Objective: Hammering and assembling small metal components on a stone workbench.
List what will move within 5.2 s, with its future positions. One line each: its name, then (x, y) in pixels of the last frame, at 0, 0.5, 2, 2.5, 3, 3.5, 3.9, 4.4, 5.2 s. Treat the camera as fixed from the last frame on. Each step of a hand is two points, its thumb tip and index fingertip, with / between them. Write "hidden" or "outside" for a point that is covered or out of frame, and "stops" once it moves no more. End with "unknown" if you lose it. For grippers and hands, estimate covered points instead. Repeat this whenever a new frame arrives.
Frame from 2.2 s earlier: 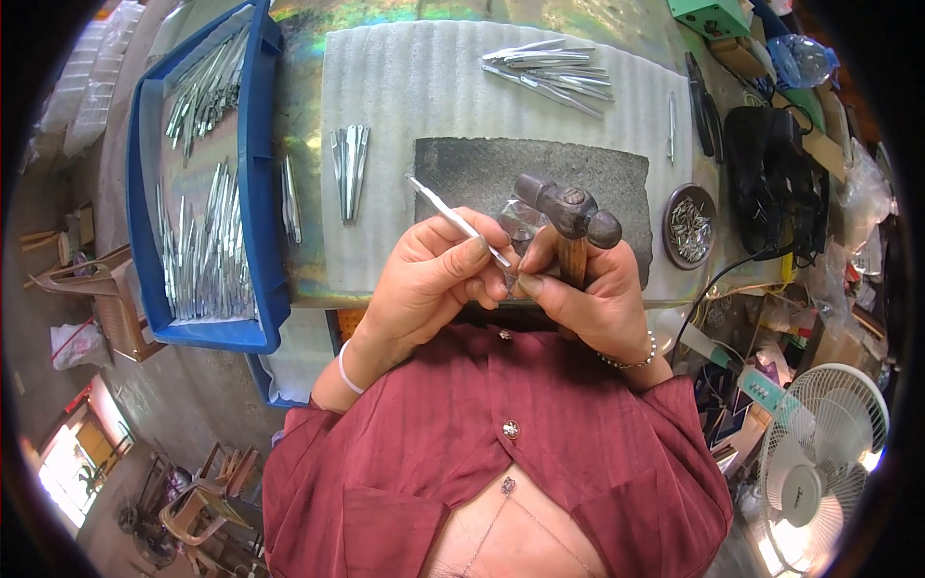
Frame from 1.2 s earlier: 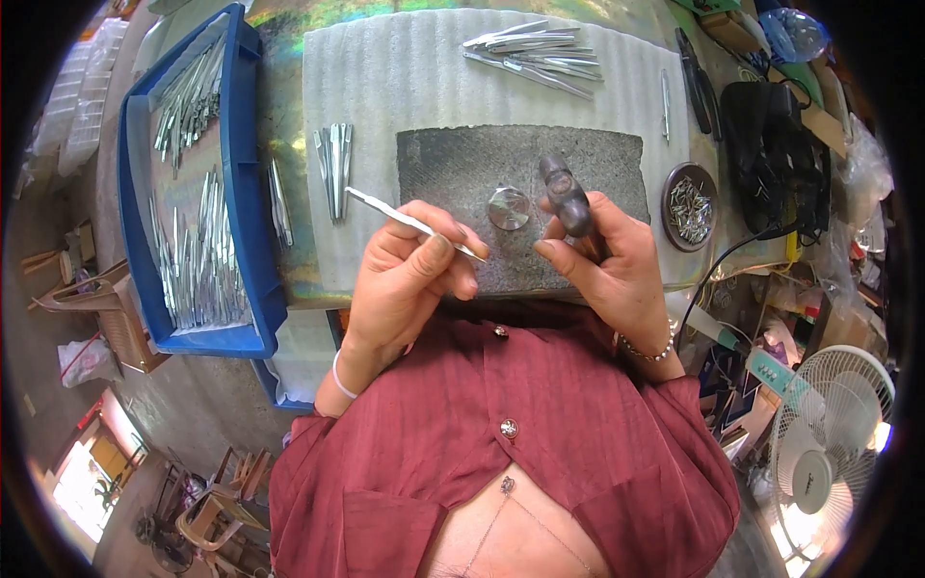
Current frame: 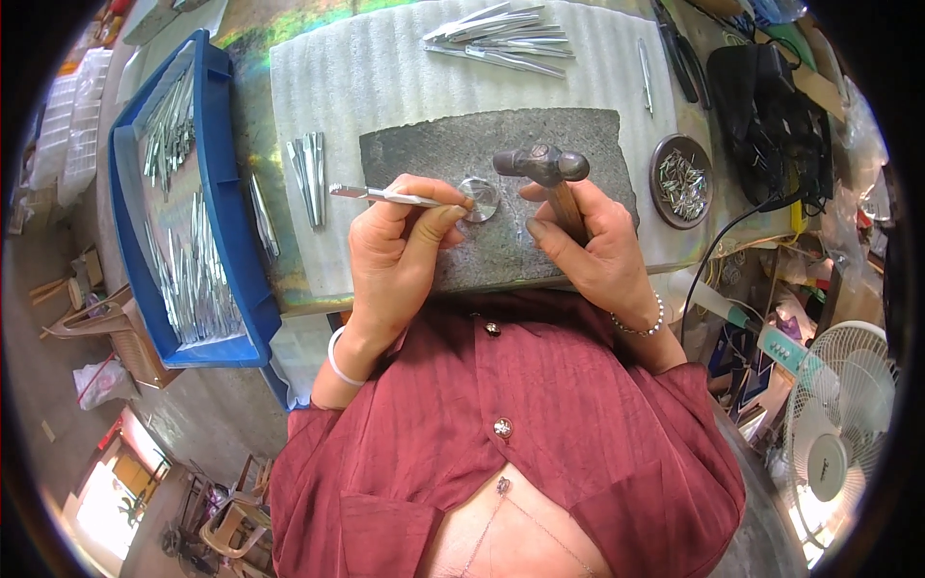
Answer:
ball-peen hammer with wooden handle: (555, 185) (557, 187) (445, 305) (572, 263) (590, 311) (796, 559) hidden (571, 178) (540, 160)
slim silver compass leg: (397, 198) (403, 205) hidden (508, 222) (501, 223) (510, 222) (508, 223) (367, 172) (391, 150)
left hand: (455, 207)/(459, 202) (461, 209)/(462, 204) (495, 243)/(500, 228) (480, 227)/(487, 214) (478, 222)/(486, 211) (479, 220)/(486, 213) (477, 222)/(484, 215) (405, 184)/(429, 192) (431, 175)/(444, 169)
right hand: (535, 226)/(531, 192) (536, 228)/(534, 197) (501, 272)/(488, 256) (613, 306)/(625, 205) (628, 335)/(631, 264) (673, 377)/(679, 339) (701, 437)/(710, 392) (615, 220)/(608, 161) (587, 201)/(587, 155)

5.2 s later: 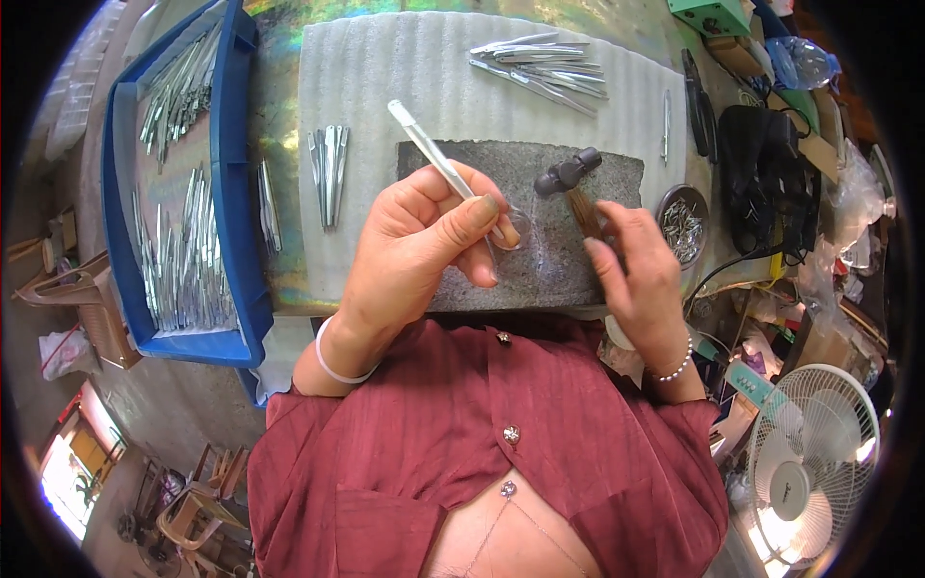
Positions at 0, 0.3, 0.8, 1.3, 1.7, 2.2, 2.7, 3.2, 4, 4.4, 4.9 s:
slim silver compass leg: (445, 168) (468, 169) (459, 241) (495, 248) (513, 268) (524, 288) (533, 292) (526, 290) (506, 316) (505, 329) (512, 358)
silver compass leg with thumbscrew: (666, 124) (666, 124) (682, 123) (597, 297) (540, 325) (538, 296) (550, 301) (541, 292) (505, 326) (506, 341) (514, 370)
left hand: (485, 203)/(494, 197) (501, 217)/(498, 187) (474, 254)/(489, 230) (501, 265)/(512, 215) (498, 289)/(513, 263) (514, 302)/(513, 284) (522, 310)/(519, 294) (519, 310)/(516, 294) (520, 295)/(514, 293) (521, 300)/(512, 295) (536, 313)/(523, 324)
right hand: (604, 241)/(613, 199) (685, 145)/(690, 130) (680, 125)/(685, 106) (588, 279)/(575, 257) (542, 304)/(537, 289) (532, 296)/(541, 277) (533, 307)/(545, 285) (525, 303)/(541, 281) (529, 256)/(537, 269) (525, 244)/(533, 260) (549, 270)/(546, 287)

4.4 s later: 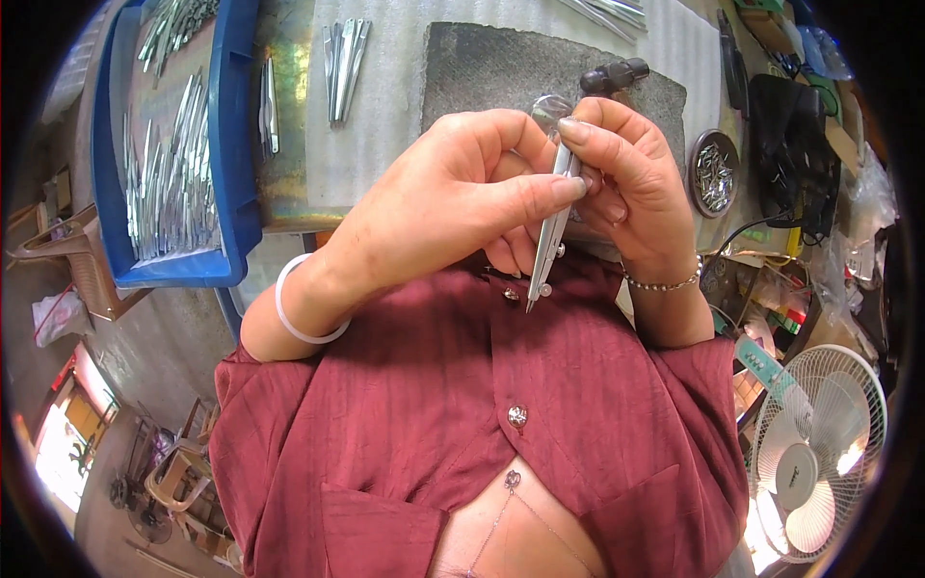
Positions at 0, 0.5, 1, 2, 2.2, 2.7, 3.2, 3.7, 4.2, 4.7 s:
slim silver compass leg: (549, 224) (560, 256) (574, 246) (597, 214) (601, 208) (606, 194) (608, 165) (609, 135) (560, 92) (585, 189)
silver compass leg with thumbscrew: (561, 224) (572, 246) (581, 236) (598, 218) (600, 214) (602, 203) (668, 172) (718, 149) (708, 103) (697, 68)
left hand: (573, 185)/(557, 186) (596, 194)/(574, 215) (617, 187)/(584, 210) unknown
right hand: (577, 124)/(584, 146) (608, 151)/(602, 175) unknown

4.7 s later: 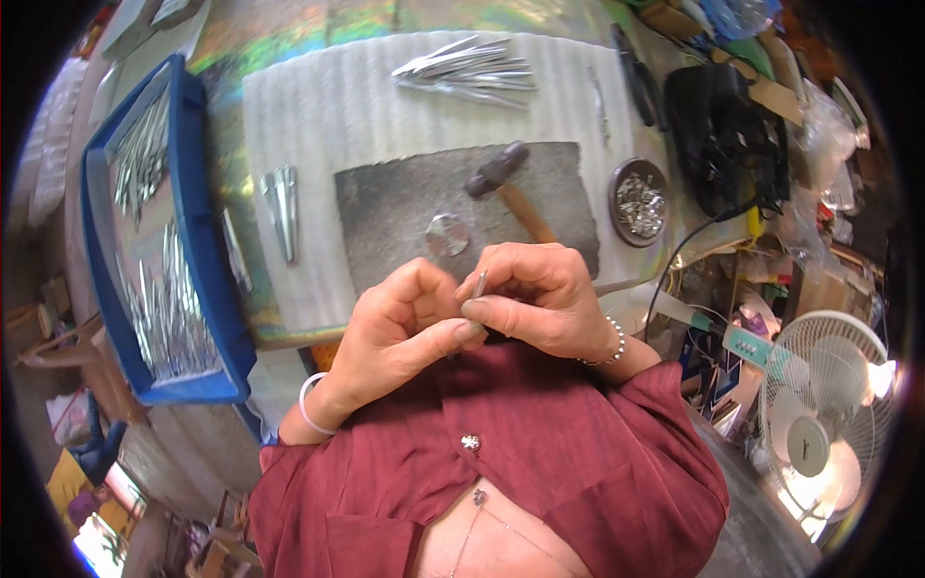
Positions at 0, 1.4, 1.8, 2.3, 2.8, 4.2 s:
slim silver compass leg: (476, 296) (433, 307) (407, 305) (414, 313) (419, 306) (264, 266)
left hand: (466, 322)/(458, 301) (428, 328)/(434, 294) (399, 323)/(406, 268) (420, 330)/(394, 318) (413, 326)/(419, 303) (251, 256)/(263, 243)
right hand: (479, 311)/(472, 303) (412, 277)/(402, 275) (375, 272)/(367, 275) (397, 267)/(388, 269) (390, 280)/(407, 273) (456, 267)/(450, 231)

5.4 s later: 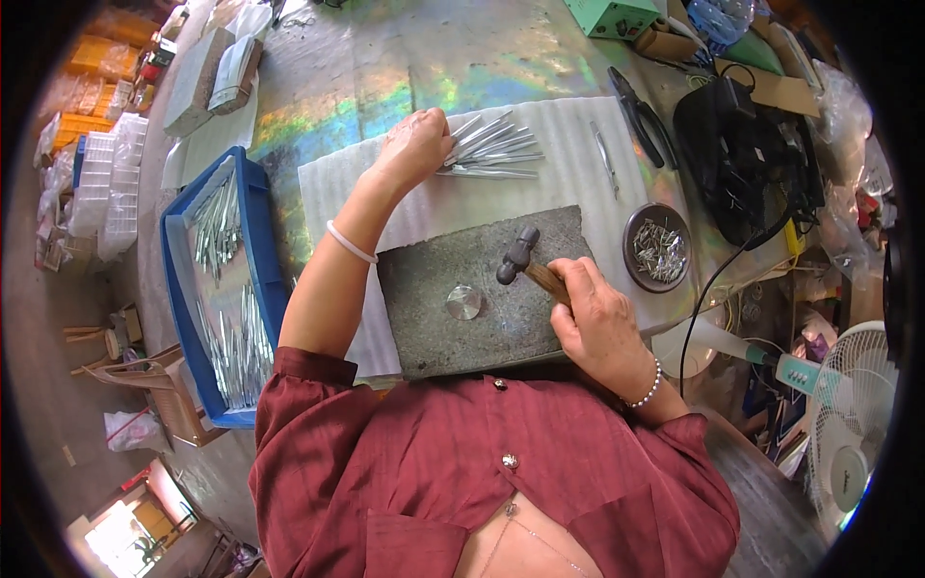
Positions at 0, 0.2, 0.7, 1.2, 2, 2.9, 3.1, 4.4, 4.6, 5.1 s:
ball-peen hammer with wooden handle: (538, 272) (595, 264) (668, 218) (677, 211) (563, 262) (472, 299) (474, 299) (511, 272) stops
slim silver compass leg: (460, 130) (436, 110) (378, 304) (390, 339) (380, 332) (393, 329) (391, 337) (409, 307) stops
left hand: (445, 137)/(437, 134) (422, 126)/(413, 124) (369, 310)/(357, 308) (403, 340)/(402, 331) (408, 343)/(422, 333) (421, 347)/(428, 335) (435, 350)/(438, 338) (450, 309)/(449, 305) stops
right hand: (566, 304)/(561, 269) (600, 287)/(604, 264) (661, 240)/(673, 238) (670, 231)/(673, 235) (536, 298)/(528, 297) (464, 361)/(459, 345) (461, 355)/(461, 337) (510, 306)/(510, 284) stops

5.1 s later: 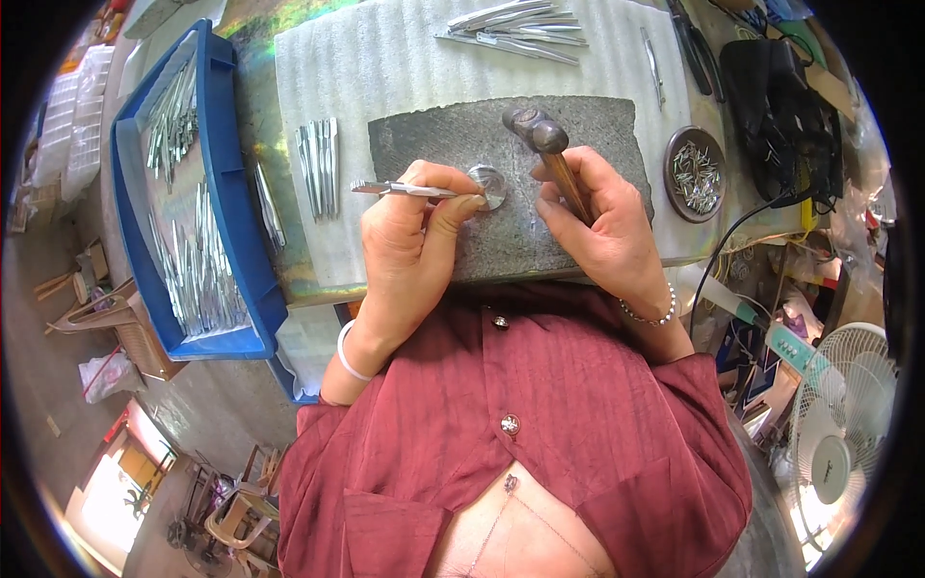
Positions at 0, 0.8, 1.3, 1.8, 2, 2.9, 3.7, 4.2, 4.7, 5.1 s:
ball-peen hammer with wooden handle: (554, 160) (556, 221) (373, 332) (470, 306) (457, 300) (490, 343) hidden (577, 174) (540, 147) (552, 174)
slim silver compass leg: (415, 189) (510, 227) (511, 226) (512, 226) (512, 224) (509, 218) (510, 215) (351, 169) (375, 141) (397, 169)
left hand: (472, 194)/(467, 191) (481, 227)/(497, 197) (503, 228)/(500, 212) (488, 218)/(492, 207) (482, 217)/(490, 205) (492, 216)/(490, 208) (485, 210)/(491, 205) (403, 185)/(428, 187) (416, 162)/(427, 131) (415, 174)/(424, 148)
right hand: (546, 205)/(548, 180) (536, 278)/(542, 216) (513, 280)/(496, 254) (602, 310)/(617, 233) (531, 300)/(539, 264) (606, 321)/(606, 251) outside/(784, 546) (629, 222)/(624, 153) (595, 207)/(580, 147) (654, 54)/(660, 29)

